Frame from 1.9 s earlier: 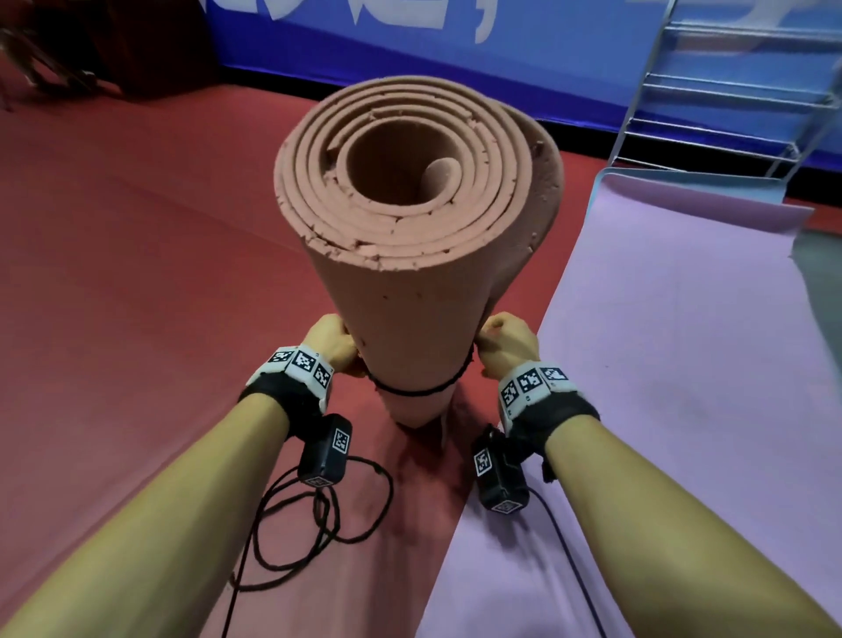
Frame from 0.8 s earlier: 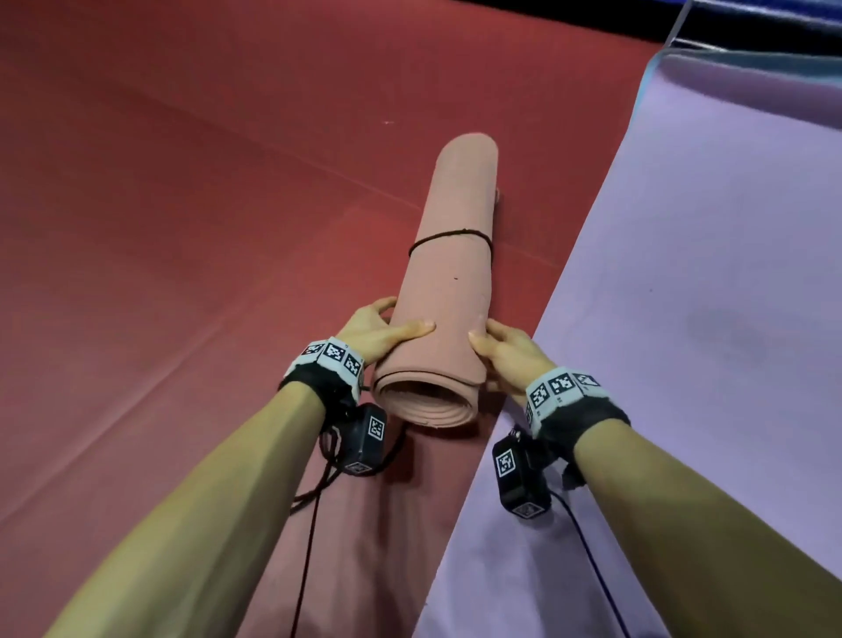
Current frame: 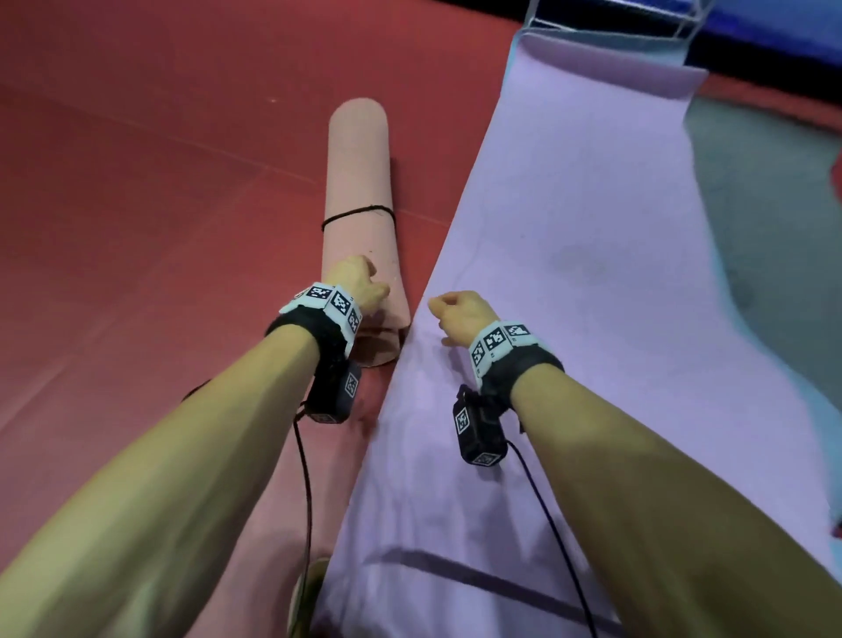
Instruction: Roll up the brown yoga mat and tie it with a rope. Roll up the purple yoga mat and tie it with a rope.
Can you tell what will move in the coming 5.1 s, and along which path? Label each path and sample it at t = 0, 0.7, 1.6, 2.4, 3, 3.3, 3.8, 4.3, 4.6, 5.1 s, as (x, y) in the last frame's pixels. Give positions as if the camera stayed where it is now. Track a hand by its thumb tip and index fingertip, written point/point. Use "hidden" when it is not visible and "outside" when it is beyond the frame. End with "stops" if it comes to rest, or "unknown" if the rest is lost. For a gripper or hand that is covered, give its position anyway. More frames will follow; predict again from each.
purple yoga mat: (592, 303) (592, 303) (594, 385) (602, 379) (601, 380) (593, 388) (592, 381) (589, 376) (593, 381) (587, 374)
left hand: (386, 289)/(377, 276) (548, 427)/(544, 423) (594, 583)/(577, 575) (576, 581)/(562, 548) (559, 619)/(550, 584) outside/(537, 596) (522, 617)/(516, 579) (503, 616)/(502, 580) (512, 628)/(512, 604) (497, 622)/(498, 576)
right hand: (432, 302)/(430, 318) (622, 425)/(594, 423) (620, 614)/(595, 589) (604, 631)/(610, 576) outside/(621, 599) outside/(609, 621) outside/(633, 609) outside/(628, 628) outside/(645, 612) outside

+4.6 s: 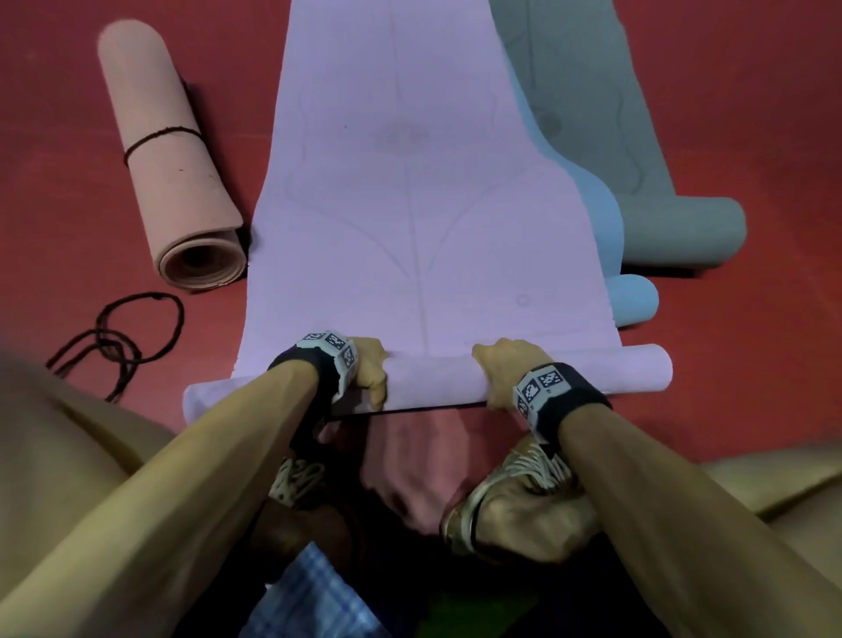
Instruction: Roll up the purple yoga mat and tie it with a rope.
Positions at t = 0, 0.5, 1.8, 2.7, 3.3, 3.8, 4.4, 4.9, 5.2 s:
purple yoga mat: (416, 221) (410, 218) (412, 223) (418, 226) (419, 218) (415, 215) (415, 210) (417, 205) (413, 202)
left hand: (375, 412)/(375, 398) (374, 419)/(372, 392) (380, 401)/(379, 375) (386, 398)/(388, 363) (368, 406)/(367, 385) (377, 372)/(376, 351) (388, 389)/(385, 351) (367, 372)/(366, 360) (386, 392)/(386, 355)
right hand: (491, 397)/(482, 369) (497, 409)/(486, 390) (485, 389)/(480, 374) (474, 371)/(469, 359) (471, 378)/(467, 352) (476, 362)/(469, 357) (468, 365)/(465, 353) (477, 392)/(468, 361) (467, 367)/(465, 353)

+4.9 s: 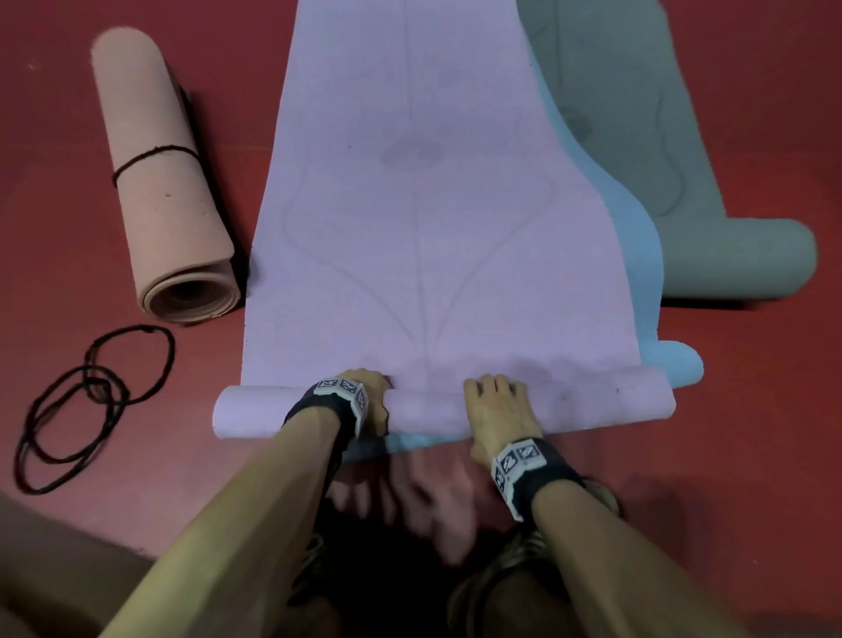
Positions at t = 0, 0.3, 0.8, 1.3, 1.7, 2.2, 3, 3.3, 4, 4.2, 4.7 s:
left hand: (368, 417)/(368, 401) (388, 442)/(389, 396) (376, 437)/(373, 422) (384, 435)/(384, 387) (377, 414)/(381, 400) (390, 432)/(393, 388) (391, 427)/(395, 383) (385, 428)/(391, 384) (390, 424)/(393, 380) (385, 427)/(389, 379) (379, 433)/(386, 398)
right hand: (489, 447)/(480, 409) (479, 418)/(477, 399) (482, 438)/(476, 396) (496, 419)/(487, 414) (478, 434)/(472, 395) (486, 406)/(479, 400) (467, 400)/(466, 388) (489, 411)/(481, 410) (468, 403)/(467, 390) (487, 415)/(482, 415) (471, 418)/(468, 391)

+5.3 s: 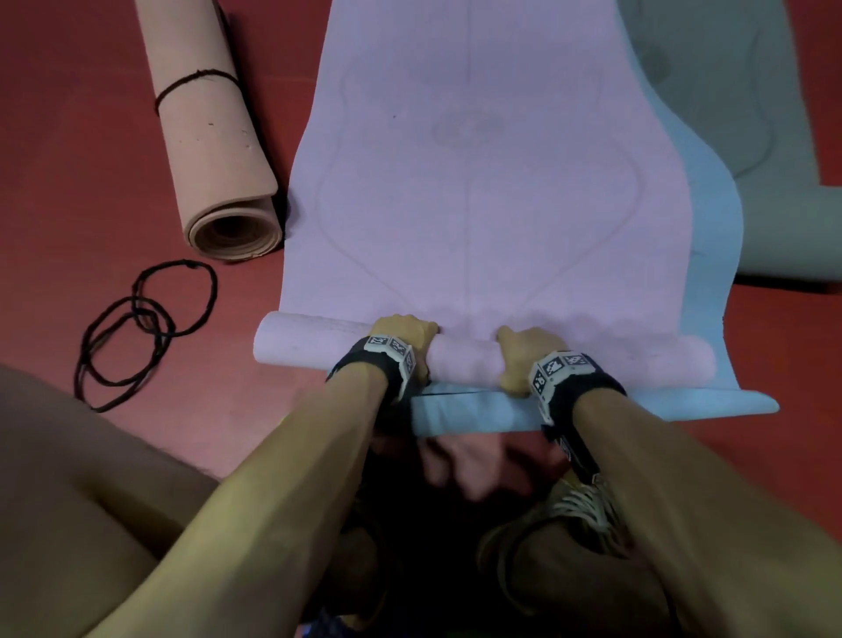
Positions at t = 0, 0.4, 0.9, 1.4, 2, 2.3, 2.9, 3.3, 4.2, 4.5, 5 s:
left hand: (419, 379)/(434, 337) (421, 381)/(429, 333) (410, 396)/(428, 343) (421, 370)/(426, 319) (419, 378)/(430, 335) (419, 371)/(427, 322) (421, 381)/(428, 334) (428, 375)/(434, 326) (421, 379)/(435, 329) (418, 388)/(433, 358) (411, 377)/(425, 323)
right hand: (508, 382)/(504, 349) (515, 374)/(507, 355) (513, 380)/(506, 338) (524, 369)/(508, 349) (513, 371)/(505, 349) (522, 382)/(509, 364) (516, 381)/(505, 358) (514, 394)/(495, 354) (520, 394)/(502, 359) (508, 389)/(510, 341) (529, 389)/(514, 361)

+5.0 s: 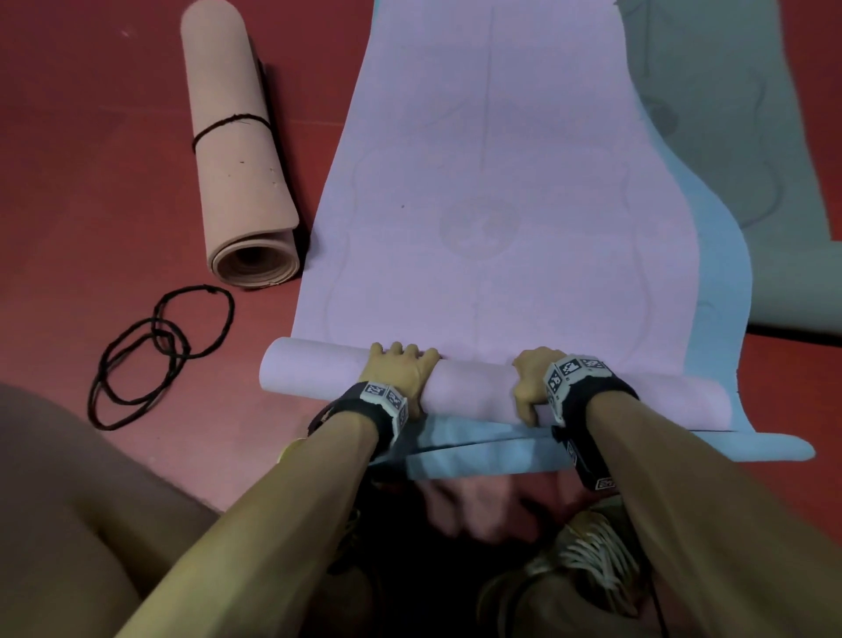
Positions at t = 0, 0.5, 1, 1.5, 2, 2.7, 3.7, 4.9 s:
purple yoga mat: (488, 230) (486, 239) (489, 241) (489, 252) (489, 249) (492, 245) stops
left hand: (416, 410)/(433, 356) (414, 423)/(427, 388) (422, 413)/(436, 369) (419, 433)/(430, 401) (426, 423)/(441, 377) (436, 421)/(440, 362) (430, 430)/(443, 373) (427, 418)/(444, 368)
right hand: (535, 429)/(521, 399) (523, 433)/(509, 383) (526, 433)/(508, 382) (523, 444)/(508, 382) (523, 441)/(509, 382) (525, 435)/(508, 391) (522, 447)/(509, 404) (517, 439)/(516, 380)

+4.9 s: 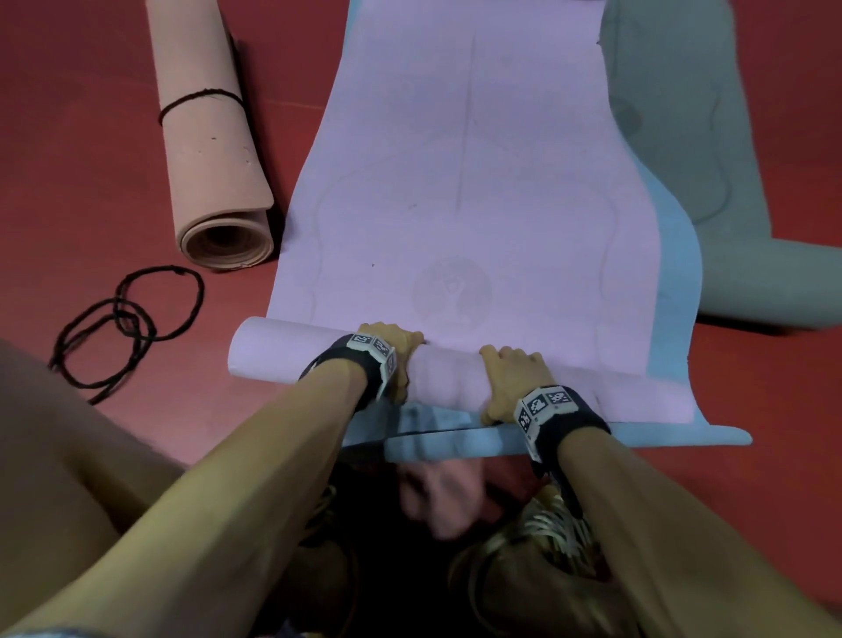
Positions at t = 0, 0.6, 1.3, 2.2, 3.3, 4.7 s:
right hand: (487, 418)/(488, 362) (490, 422)/(486, 368) (490, 427)/(488, 389) (491, 415)/(486, 373) (489, 420)/(485, 366) (494, 399)/(491, 358)

